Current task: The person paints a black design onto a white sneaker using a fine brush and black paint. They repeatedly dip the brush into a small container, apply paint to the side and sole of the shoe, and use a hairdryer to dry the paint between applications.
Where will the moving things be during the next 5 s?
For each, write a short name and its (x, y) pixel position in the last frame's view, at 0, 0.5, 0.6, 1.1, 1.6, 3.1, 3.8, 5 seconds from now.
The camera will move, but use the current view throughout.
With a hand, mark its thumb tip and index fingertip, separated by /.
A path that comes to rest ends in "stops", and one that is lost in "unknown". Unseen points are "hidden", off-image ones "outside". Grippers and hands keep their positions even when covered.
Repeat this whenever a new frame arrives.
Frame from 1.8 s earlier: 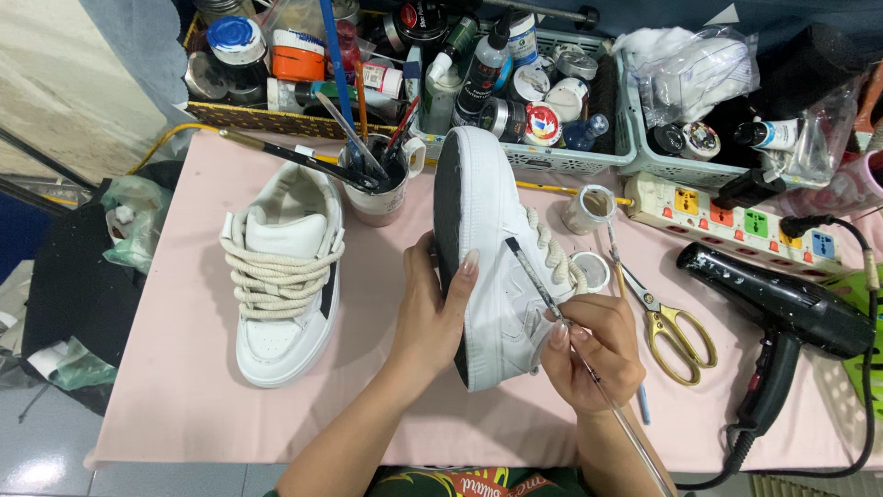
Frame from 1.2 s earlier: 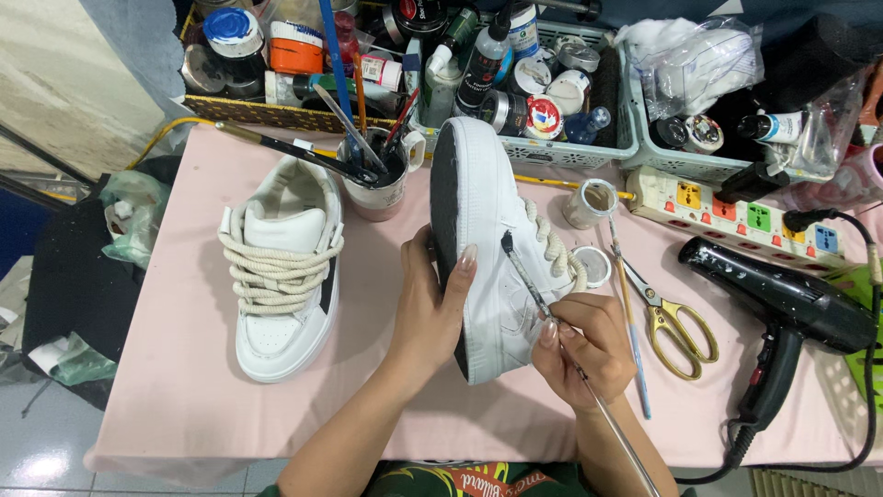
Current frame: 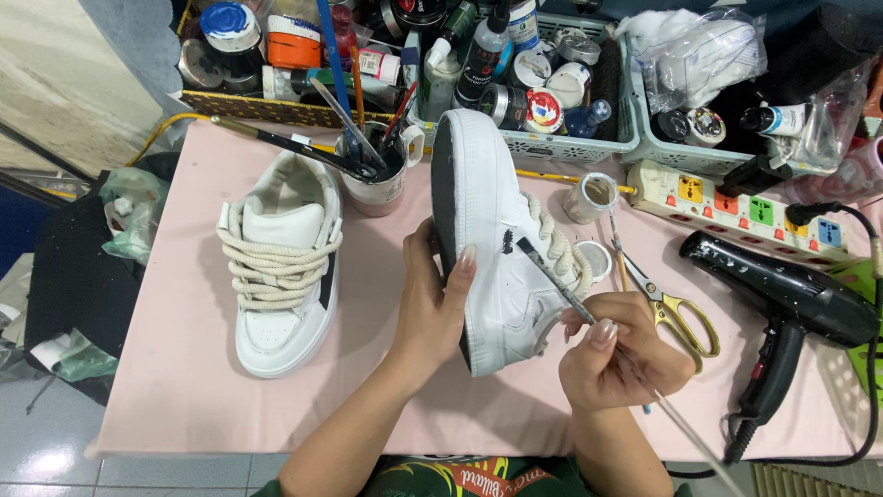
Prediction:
long silver-handled paintbrush: (632, 367) (639, 384) (629, 388) (602, 387) (597, 390) (600, 392) (596, 394) (602, 391)
left hand: (470, 256)/(437, 219) (486, 284)/(436, 224) (482, 290)/(438, 227) (485, 299)/(439, 236) (499, 300)/(435, 236) (498, 305)/(431, 241) (493, 305)/(431, 241) (491, 300)/(434, 239)
right hand: (609, 317)/(622, 331) (632, 353)/(657, 367) (624, 360)/(651, 374) (588, 357)/(631, 376) (584, 358)/(621, 379) (586, 353)/(622, 374) (580, 354)/(612, 378) (584, 347)/(611, 367)

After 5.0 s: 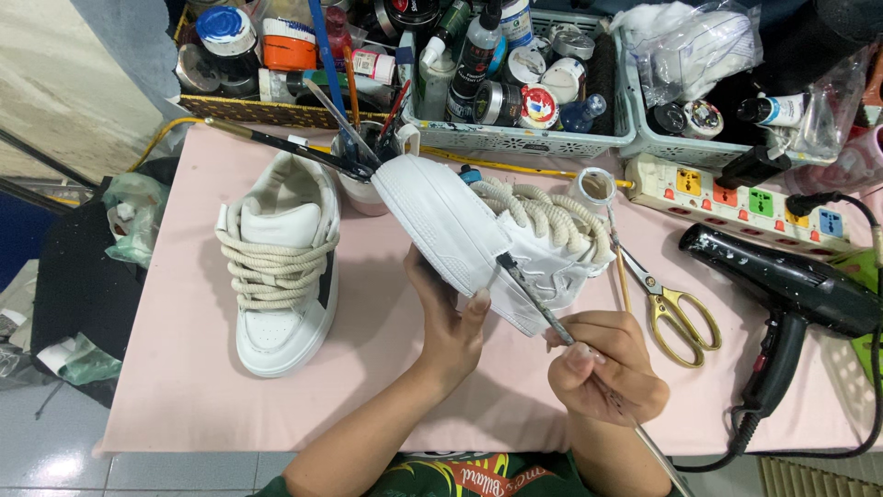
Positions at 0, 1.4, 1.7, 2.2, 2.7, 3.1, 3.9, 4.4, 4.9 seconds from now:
long silver-handled paintbrush: (597, 378) (702, 255) (675, 262) (669, 255) (668, 265) (666, 268) (667, 274) stops
left hand: (486, 293)/(429, 235) (467, 247)/(429, 213) stops
right hand: (578, 336)/(605, 355) (664, 217)/(694, 235) (628, 217)/(654, 226) (620, 214)/(646, 223) (608, 221)/(637, 233) (607, 220)/(636, 232) (606, 222)/(636, 234) (606, 221)/(633, 233) (605, 223)/(628, 235)

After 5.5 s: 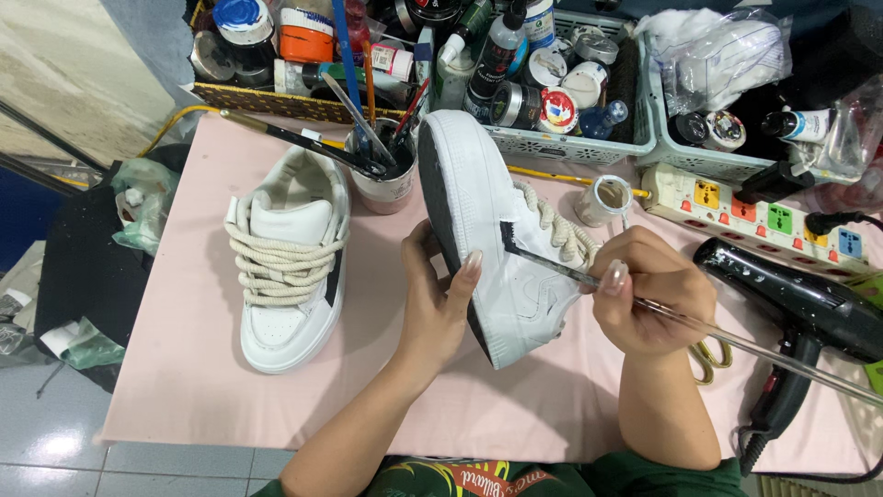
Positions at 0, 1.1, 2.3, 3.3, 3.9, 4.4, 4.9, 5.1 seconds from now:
long silver-handled paintbrush: (693, 322) (661, 339) (651, 339) (636, 343) (644, 345) (646, 345) (636, 341) (633, 340)
right hand: (618, 257)/(638, 278) (594, 263)/(619, 283) (584, 264)/(611, 287) (571, 269)/(597, 292) stops

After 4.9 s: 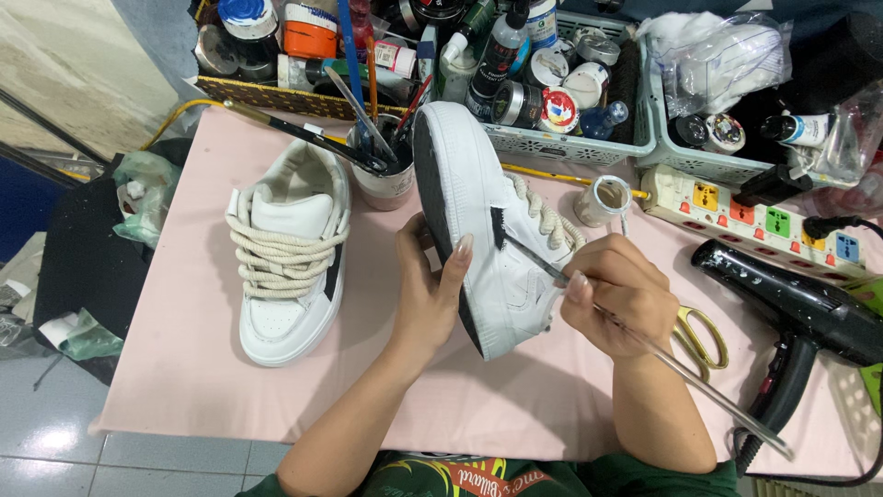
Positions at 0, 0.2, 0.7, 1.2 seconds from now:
long silver-handled paintbrush: (636, 337) (633, 336) (637, 340) (659, 343)
right hand: (573, 267)/(602, 288) (577, 263)/(600, 289) (575, 262)/(600, 287) (607, 274)/(636, 290)

